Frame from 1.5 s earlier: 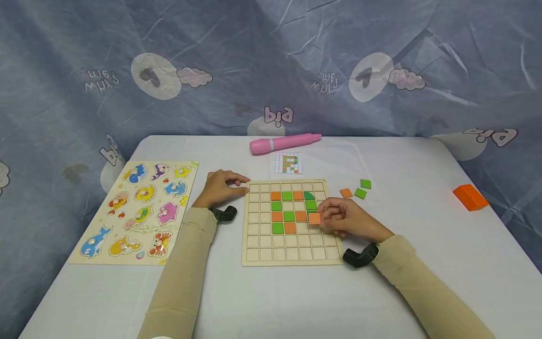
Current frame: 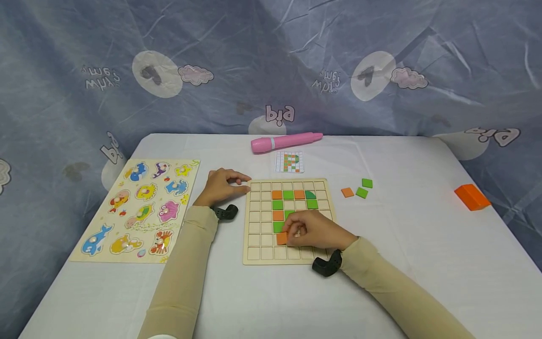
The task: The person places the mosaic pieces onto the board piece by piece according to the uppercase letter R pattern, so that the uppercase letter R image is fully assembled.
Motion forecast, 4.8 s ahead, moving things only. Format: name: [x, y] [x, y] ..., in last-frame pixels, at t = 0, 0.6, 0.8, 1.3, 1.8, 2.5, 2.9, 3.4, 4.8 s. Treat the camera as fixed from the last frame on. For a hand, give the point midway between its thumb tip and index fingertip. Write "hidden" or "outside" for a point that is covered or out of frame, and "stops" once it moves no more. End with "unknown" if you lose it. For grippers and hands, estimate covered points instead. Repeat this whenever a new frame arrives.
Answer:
green square tile: [362, 192] [362, 192] [362, 192] [362, 192] [362, 192] [362, 192] [362, 192] [362, 192] [346, 192]
right hand: [293, 239] [291, 241] [291, 241] [292, 235] [323, 204] [373, 183] [378, 185] [378, 189] [357, 195]

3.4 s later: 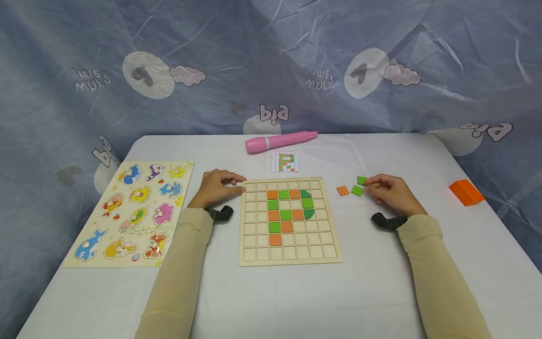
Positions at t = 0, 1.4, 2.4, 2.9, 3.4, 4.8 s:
green square tile: [357, 190] [340, 191] [293, 225] [281, 245] [276, 252] [276, 253]
right hand: [373, 187] [352, 193] [305, 226] [295, 245] [289, 255] [290, 245]

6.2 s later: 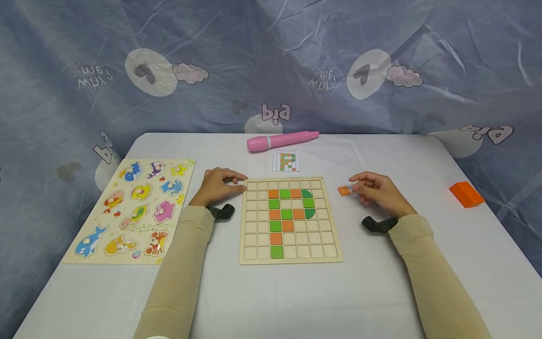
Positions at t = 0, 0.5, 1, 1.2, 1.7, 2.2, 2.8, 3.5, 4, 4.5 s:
orange square tile: [344, 190] [344, 190] [344, 190] [343, 191] [344, 193] [338, 204] [325, 231] [317, 249] stops
right hand: [357, 185] [357, 186] [355, 189] [354, 190] [355, 194] [350, 208] [335, 235] [330, 254] [329, 254] [328, 243]

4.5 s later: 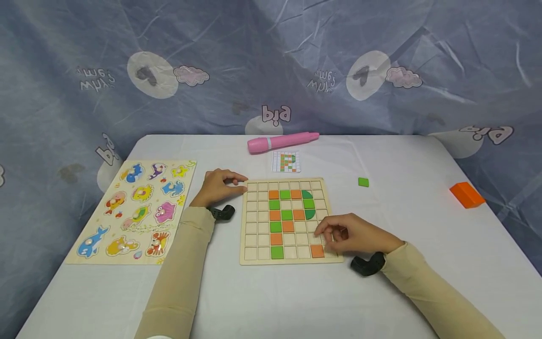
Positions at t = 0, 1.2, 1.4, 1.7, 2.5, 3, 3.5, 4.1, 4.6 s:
green square tile: [363, 182] [363, 182] [363, 182] [363, 182] [363, 182] [362, 185] [347, 195] [328, 213] [315, 230]
right hand: [327, 243] [371, 182] [373, 181] [373, 181] [373, 183] [372, 186] [358, 198] [340, 216] [326, 235]

